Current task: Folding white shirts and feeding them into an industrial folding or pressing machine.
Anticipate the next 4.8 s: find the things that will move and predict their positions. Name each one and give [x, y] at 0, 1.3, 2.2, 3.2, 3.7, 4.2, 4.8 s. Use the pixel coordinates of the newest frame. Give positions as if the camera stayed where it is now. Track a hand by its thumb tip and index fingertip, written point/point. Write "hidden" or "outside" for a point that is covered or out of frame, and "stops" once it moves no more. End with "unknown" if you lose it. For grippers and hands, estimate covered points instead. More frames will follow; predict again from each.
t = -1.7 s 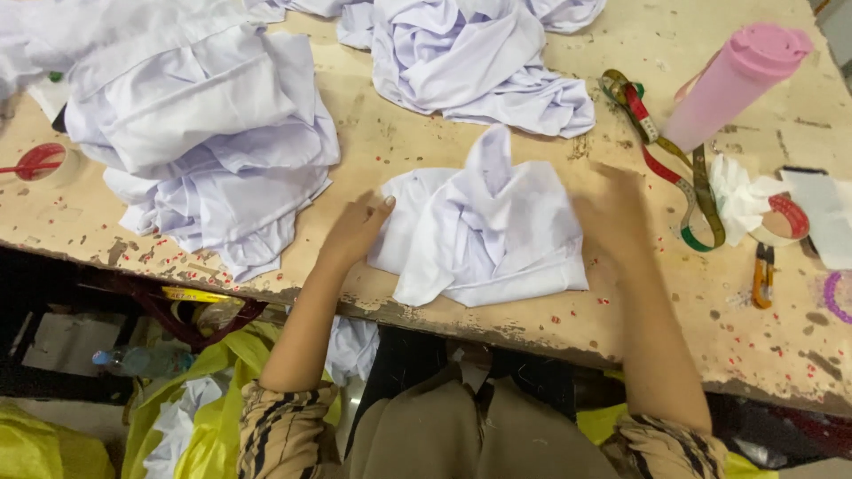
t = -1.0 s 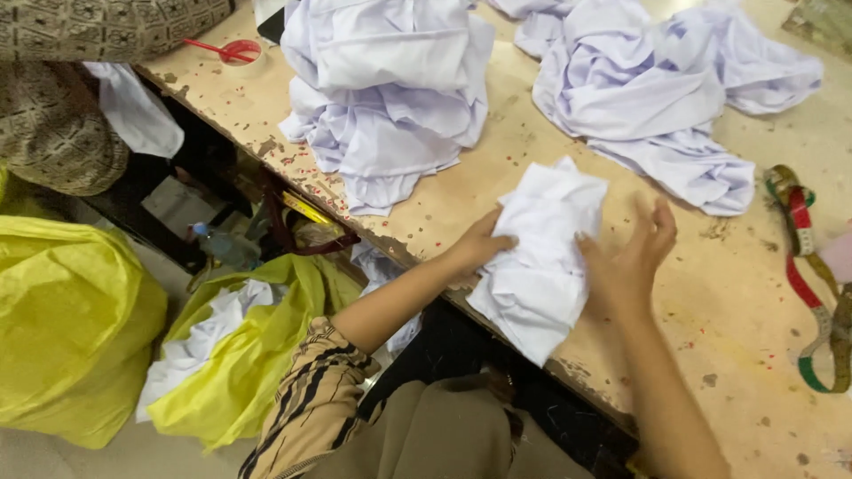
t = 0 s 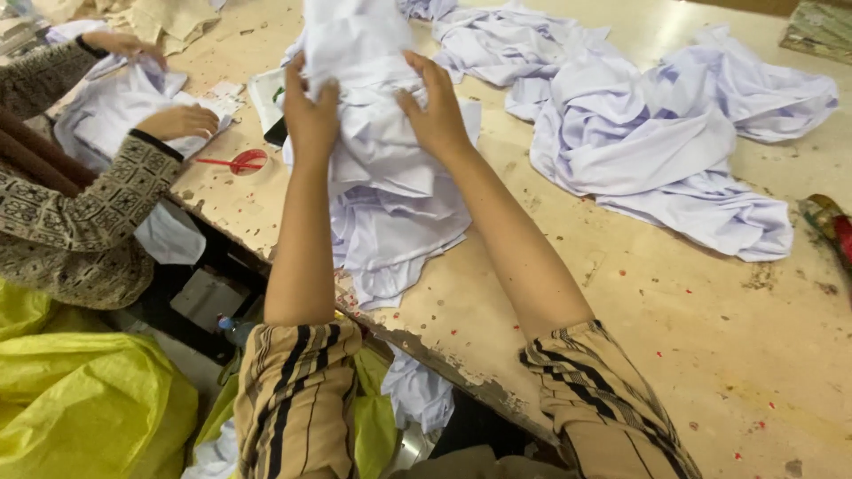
white shirt: [357, 56] [379, 77] stops
white shirt: [626, 122] [605, 115] [621, 236] [607, 269] [669, 377] [578, 388] [580, 373]
left hand: [332, 87]/[308, 60] [532, 198]/[531, 191] [529, 191]/[536, 190] [538, 194]/[550, 167] [611, 236]/[628, 205] [687, 350]/[631, 348] [562, 315]/[550, 263]
right hand: [400, 96]/[404, 56] [578, 178]/[581, 151] [705, 330]/[665, 327] [616, 357]/[621, 319] outside [655, 466]/[627, 424] [761, 408]/[759, 381]

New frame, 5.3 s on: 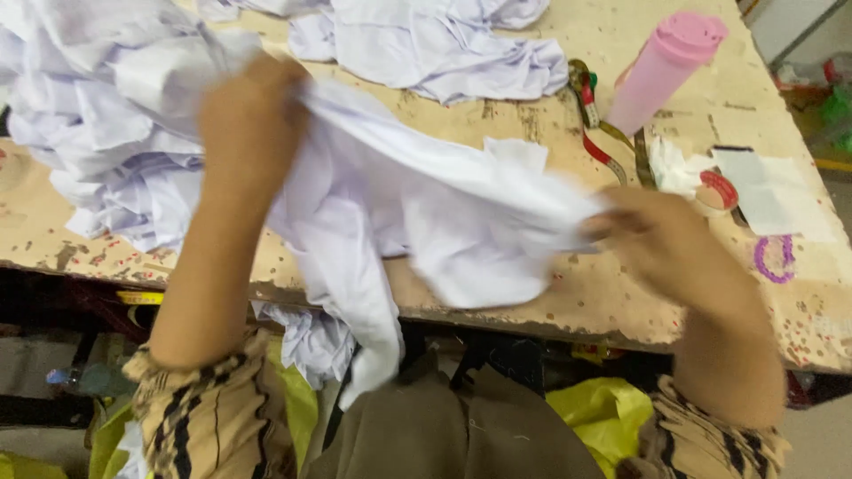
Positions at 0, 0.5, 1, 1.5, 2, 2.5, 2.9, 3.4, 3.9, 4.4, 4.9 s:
white shirt: [413, 206] [511, 245] [482, 249] [459, 261] [460, 256] [451, 255] [450, 257] [460, 249] [460, 246] [472, 250] [462, 262]
left hand: [282, 104]/[299, 80] [419, 163]/[395, 173] [317, 171]/[311, 163] [397, 212]/[392, 175] [358, 152]/[349, 144] [343, 155]/[338, 140] [340, 158]/[337, 144] [331, 150]/[329, 140] [334, 164]/[337, 153] [312, 144]/[319, 161] [338, 177]/[346, 183]
right hand: [603, 224]/[575, 214] [737, 103]/[749, 103] [709, 176]/[704, 173] [523, 237]/[531, 197] [567, 187]/[582, 179] [603, 179]/[590, 176] [594, 187]/[589, 178] [608, 183]/[610, 166] [593, 186]/[594, 169] [653, 175]/[640, 174] [587, 191]/[595, 195]

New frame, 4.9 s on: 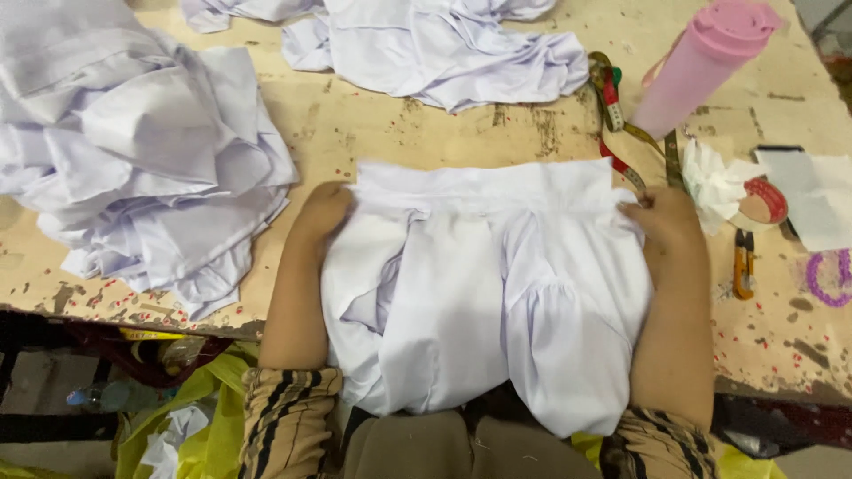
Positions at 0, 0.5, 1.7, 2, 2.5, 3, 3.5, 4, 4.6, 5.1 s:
white shirt: [482, 290] [472, 292] [389, 209] [410, 219] [434, 225] [430, 220] [432, 216] [433, 219] [437, 214] [442, 230]
left hand: [346, 202]/[354, 207] [411, 220]/[413, 188] [437, 217]/[453, 214] [435, 221]/[453, 218] [414, 203]/[412, 192] [425, 217]/[424, 201] [428, 216]/[429, 207] [414, 208]/[414, 205] [434, 235]/[427, 233] [491, 322]/[493, 317]
right hand: [620, 208]/[630, 211] [542, 177]/[552, 177] [601, 183]/[602, 150] [525, 271]/[517, 255] [530, 271]/[532, 247] [552, 187]/[546, 185] [535, 207]/[543, 190] [585, 208]/[591, 211] [502, 238]/[505, 154] [543, 228]/[556, 229]

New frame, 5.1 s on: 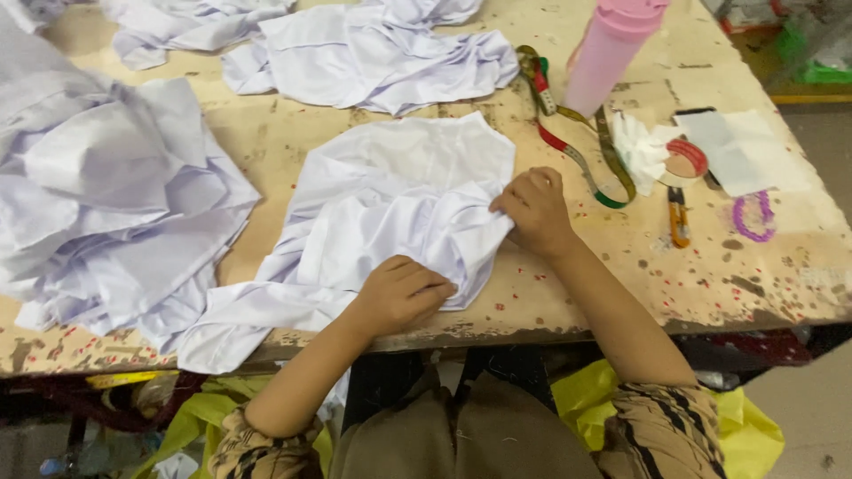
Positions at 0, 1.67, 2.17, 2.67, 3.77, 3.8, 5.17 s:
white shirt: [393, 220] [432, 135] [471, 131] [490, 136] [460, 241] [462, 237] [425, 199]
left hand: [449, 296]/[451, 291] [444, 238]/[424, 211] [414, 203]/[395, 156] [213, 160]/[203, 120] [315, 203]/[297, 173] [317, 198]/[292, 163] [177, 150]/[140, 141]

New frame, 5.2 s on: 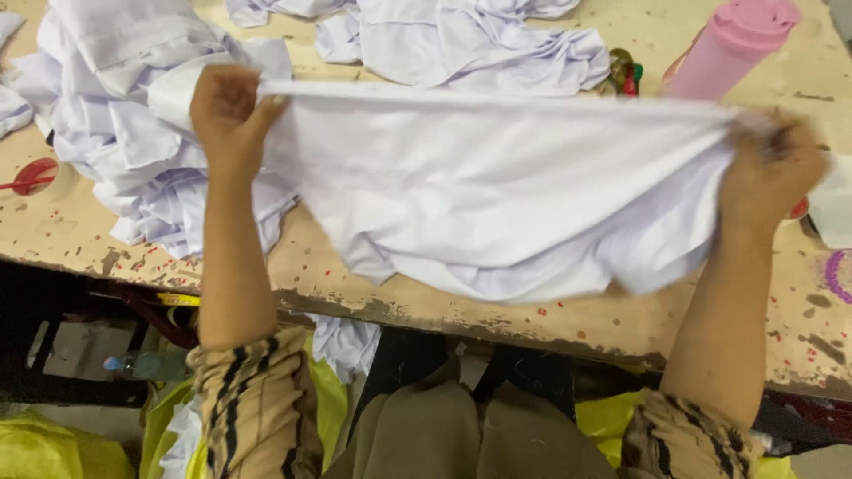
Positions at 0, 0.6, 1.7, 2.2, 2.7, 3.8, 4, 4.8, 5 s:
white shirt: [499, 186] [506, 222] [518, 221] [530, 216] [486, 187] [524, 190] [539, 218] [441, 213] [472, 212]
left hand: [284, 101]/[258, 87] [350, 164]/[350, 159] [345, 179]/[339, 188] [322, 239]/[318, 258] [307, 212]/[306, 200] [453, 267]/[462, 241] [450, 260]/[463, 243] [403, 189]/[386, 157] [370, 151]/[365, 147]
right hand: [728, 138]/[742, 126] [682, 185]/[688, 177] [709, 208]/[702, 220] [792, 129]/[761, 155] [625, 51]/outside [601, 153]/[616, 117] [624, 232]/[656, 187] [548, 134]/[545, 116] [615, 158]/[612, 138]

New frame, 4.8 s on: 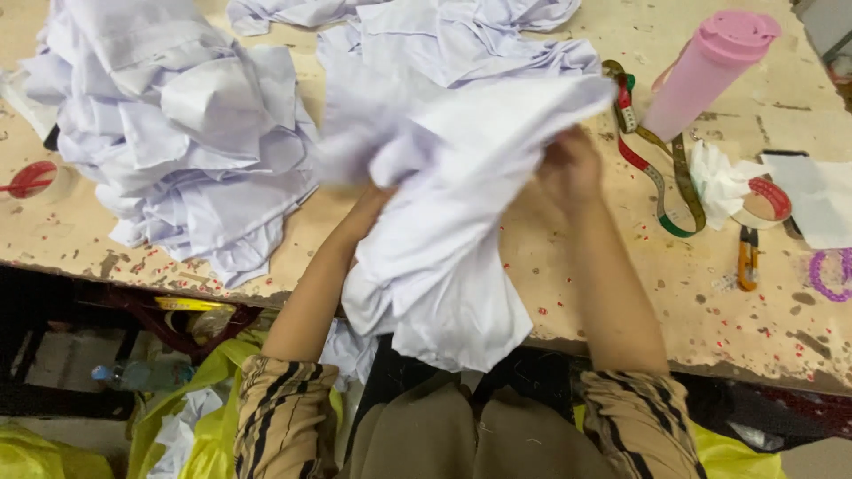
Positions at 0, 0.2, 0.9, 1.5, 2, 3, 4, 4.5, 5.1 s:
white shirt: [446, 213] [477, 211] [481, 265] [514, 230] [485, 200] [504, 218] [532, 237] [538, 236] [528, 232]
left hand: [408, 189]/[390, 158] [378, 150]/[373, 146] [449, 198]/[447, 164] [372, 250]/[374, 211] [313, 82]/[262, 47] [397, 127]/[388, 103] [450, 229]/[443, 203] [444, 238]/[448, 232] [399, 144]/[389, 133]
right hand: [551, 135]/[548, 118] [615, 159]/[612, 140] [583, 238]/[568, 218] [751, 147]/[764, 169] [716, 103]/[771, 70] [494, 261]/[490, 217] [515, 198]/[512, 214] [570, 256]/[564, 219] [621, 195]/[603, 168]

